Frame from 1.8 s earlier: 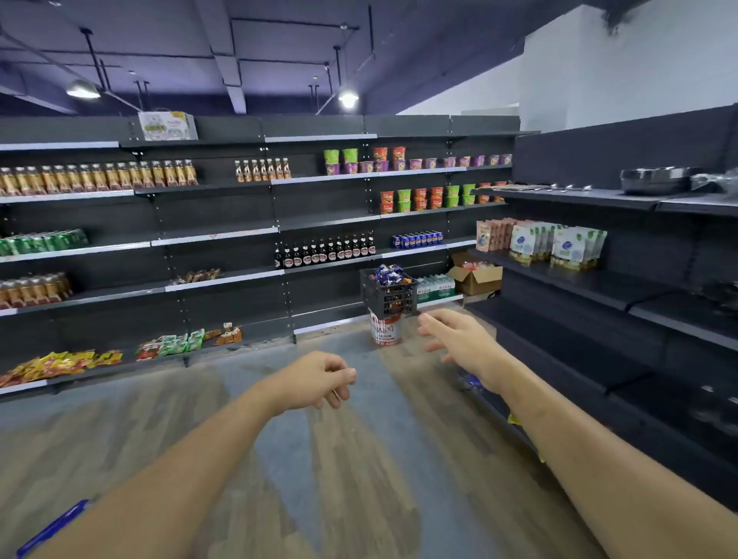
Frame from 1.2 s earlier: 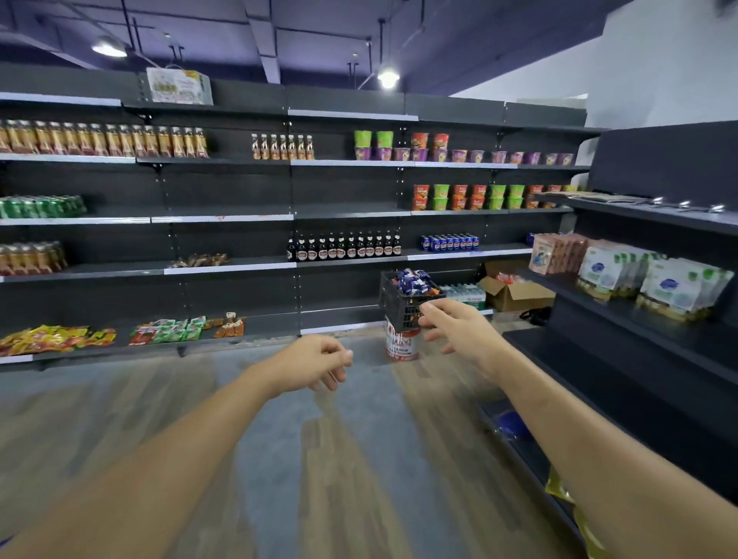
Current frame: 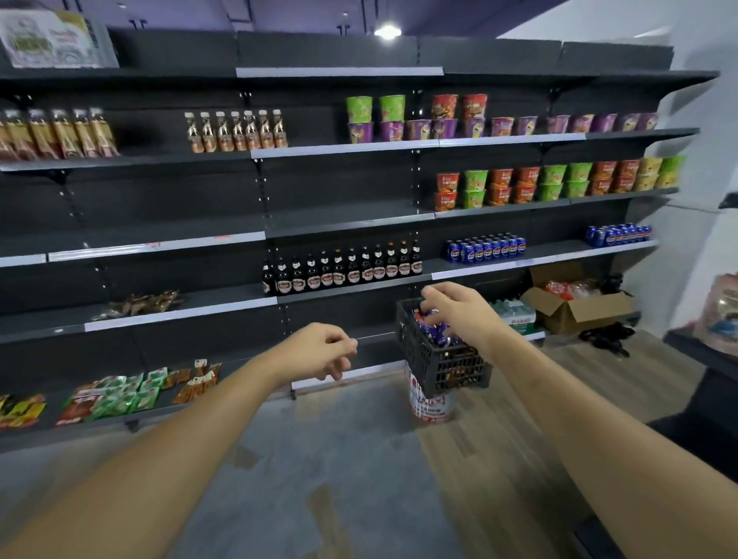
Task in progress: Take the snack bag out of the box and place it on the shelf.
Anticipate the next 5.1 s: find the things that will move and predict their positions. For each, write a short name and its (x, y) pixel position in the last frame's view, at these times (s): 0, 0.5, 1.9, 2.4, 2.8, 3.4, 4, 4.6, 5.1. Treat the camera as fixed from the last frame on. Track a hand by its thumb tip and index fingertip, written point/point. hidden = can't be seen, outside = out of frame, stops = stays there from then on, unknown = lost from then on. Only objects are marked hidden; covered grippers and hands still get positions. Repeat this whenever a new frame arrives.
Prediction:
dark blue snack bag: hidden hidden (436, 306) (436, 306) (436, 306) (432, 301) (436, 252) (429, 209) (387, 199)
left hand: (355, 342)/(353, 357) (326, 270)/(327, 279) (426, 259)/(423, 264) (433, 271)/(430, 274) (434, 292)/(431, 295) (431, 299)/(429, 302) (432, 252)/(434, 250) (426, 208)/(425, 208) (383, 197)/(383, 198)
right hand: (426, 286)/(419, 292) (364, 243)/(363, 248) (444, 244)/(443, 251) (453, 262)/(451, 268) (450, 289)/(449, 297) (440, 300)/(443, 305) (441, 251)/(445, 257) (436, 207)/(437, 209) (393, 198)/(393, 201)

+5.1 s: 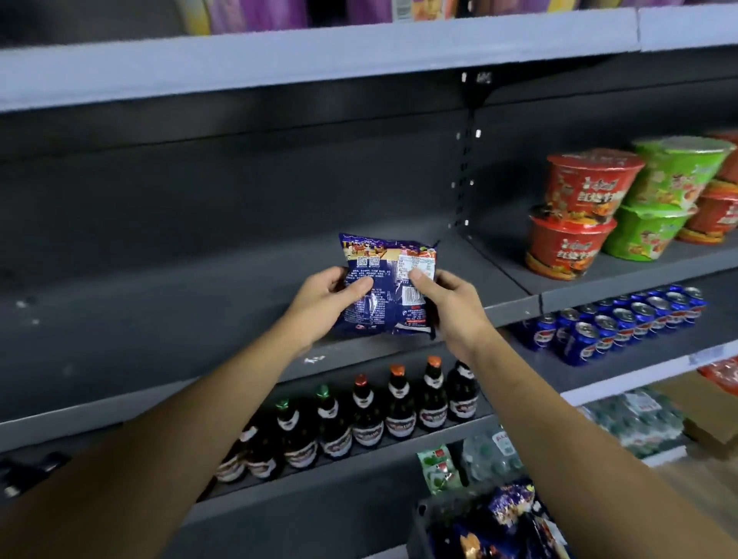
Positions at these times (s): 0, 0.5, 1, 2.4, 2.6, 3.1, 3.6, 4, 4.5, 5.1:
dark blue snack bag: (387, 287) (166, 288) outside outside outside outside outside outside outside outside
left hand: (371, 280)/(370, 277) (133, 294)/(139, 287) outside outside outside outside outside outside outside (88, 299)/(86, 298)
right hand: (410, 275)/(407, 279) (193, 275)/(201, 277) (7, 292)/(25, 293) outside/(6, 278) outside/(14, 285) outside/(0, 293) (10, 312)/(37, 295) (13, 305)/(40, 289) (16, 287)/(20, 287) (159, 276)/(150, 285)

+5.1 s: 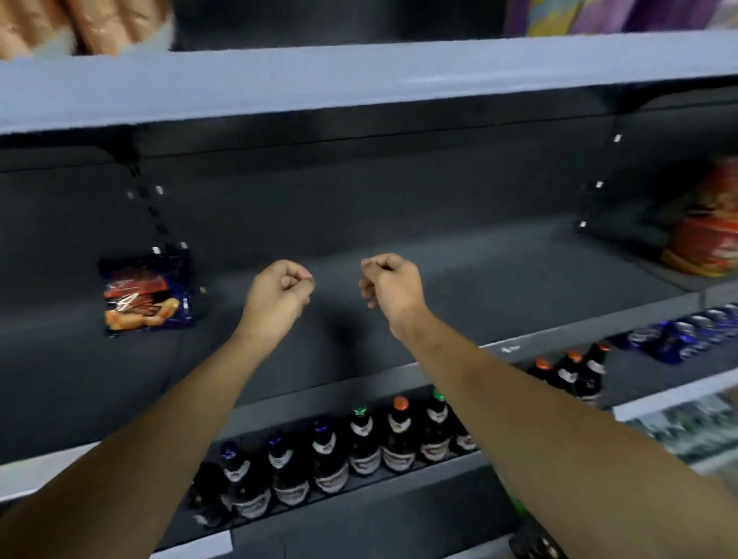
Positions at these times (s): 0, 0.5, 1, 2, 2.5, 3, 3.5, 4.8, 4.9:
dark blue snack bag: hidden hidden outside (711, 532) (725, 482) outside (694, 313) (120, 305) (117, 306)
left hand: (304, 286)/(310, 285) (639, 356)/(646, 364) (709, 468)/(706, 473) (706, 507)/(671, 492) (704, 478)/(687, 454) outside/(721, 390) (659, 314)/(647, 292) (95, 302)/(83, 292) (91, 304)/(81, 292)
right hand: (367, 265)/(366, 273) (722, 359)/(726, 368) outside outside outside outside (722, 307)/(715, 305) (132, 278)/(164, 273) (132, 279)/(161, 273)

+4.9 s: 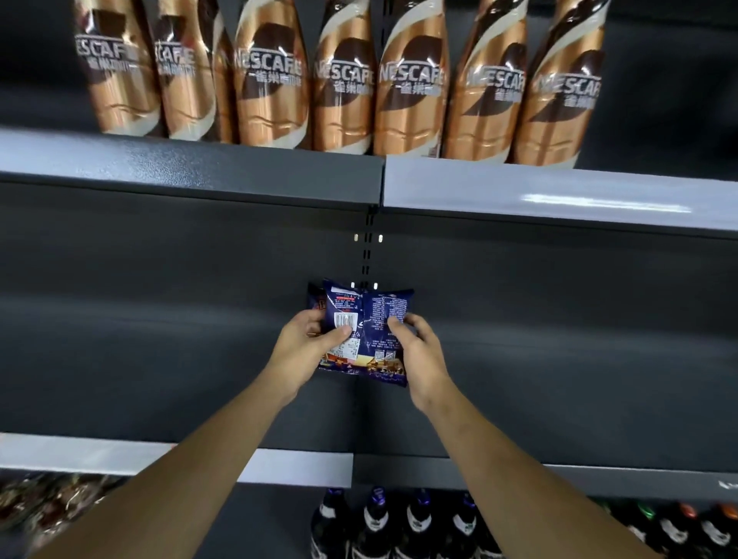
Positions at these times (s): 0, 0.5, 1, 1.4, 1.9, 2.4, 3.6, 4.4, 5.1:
dark blue snack bag: (364, 334) (374, 320) (366, 322) (353, 315) (365, 338) (353, 322) (335, 354) (313, 354) (313, 354)
left hand: (348, 327)/(336, 314) (369, 322)/(356, 309) (367, 320)/(354, 303) (353, 311)/(346, 298) (342, 322)/(324, 303) (336, 339)/(331, 333) (304, 343)/(289, 340) (644, 408)/(645, 417) outside
right hand: (383, 314)/(390, 312) (386, 300)/(391, 300) (396, 318)/(401, 304) (382, 330)/(387, 335) (388, 334)/(408, 299) (368, 338)/(391, 337) (370, 344)/(378, 334) (737, 426)/outside outside

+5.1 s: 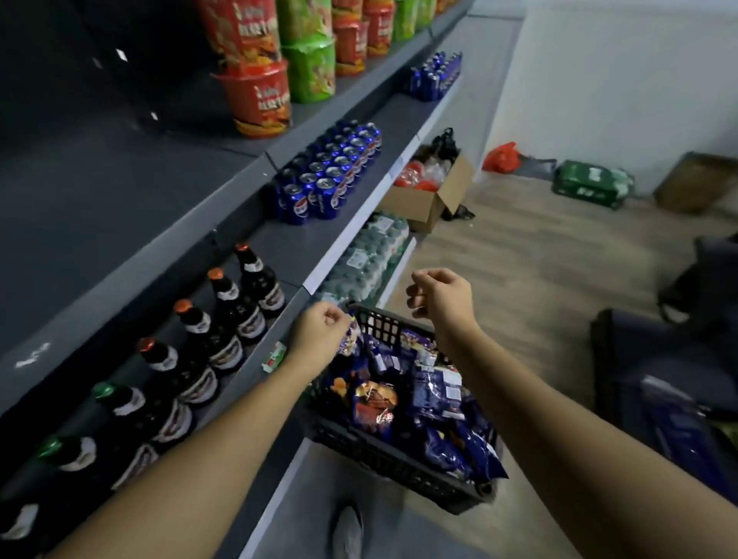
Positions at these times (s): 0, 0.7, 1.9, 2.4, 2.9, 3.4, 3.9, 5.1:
dark blue snack bag: (385, 361) (380, 346) (376, 282) (366, 240) (169, 230) hidden hidden hidden
left hand: (347, 318)/(342, 329) (387, 353)/(375, 369) (361, 274)/(352, 289) (348, 236)/(341, 240) (147, 240)/(139, 236) unknown
right hand: (416, 277)/(416, 280) (425, 346)/(423, 348) (384, 296)/(395, 302) (381, 244)/(375, 246) (217, 223)/(210, 223) outside unknown

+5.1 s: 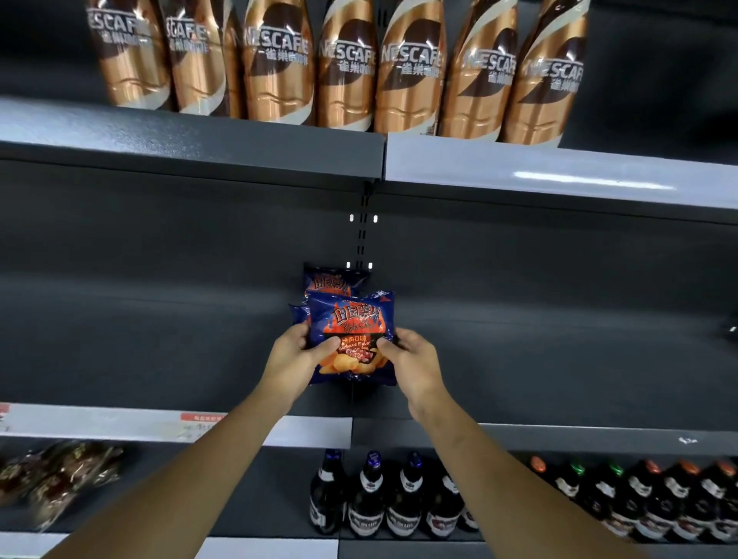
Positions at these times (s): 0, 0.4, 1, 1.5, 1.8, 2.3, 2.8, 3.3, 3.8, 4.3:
dark blue snack bag: (352, 337) (325, 347) (329, 331) (328, 334) (342, 325) hidden hidden hidden hidden hidden
left hand: (337, 341)/(331, 330) (309, 352)/(304, 349) (316, 334)/(309, 326) (301, 330)/(281, 320) (348, 330)/(345, 338) (683, 456)/(674, 464) outside outside outside outside
right hand: (381, 341)/(381, 330) (351, 350)/(353, 340) (354, 337)/(359, 327) (365, 336)/(374, 325) (413, 343)/(408, 340) outside outside outside outside outside

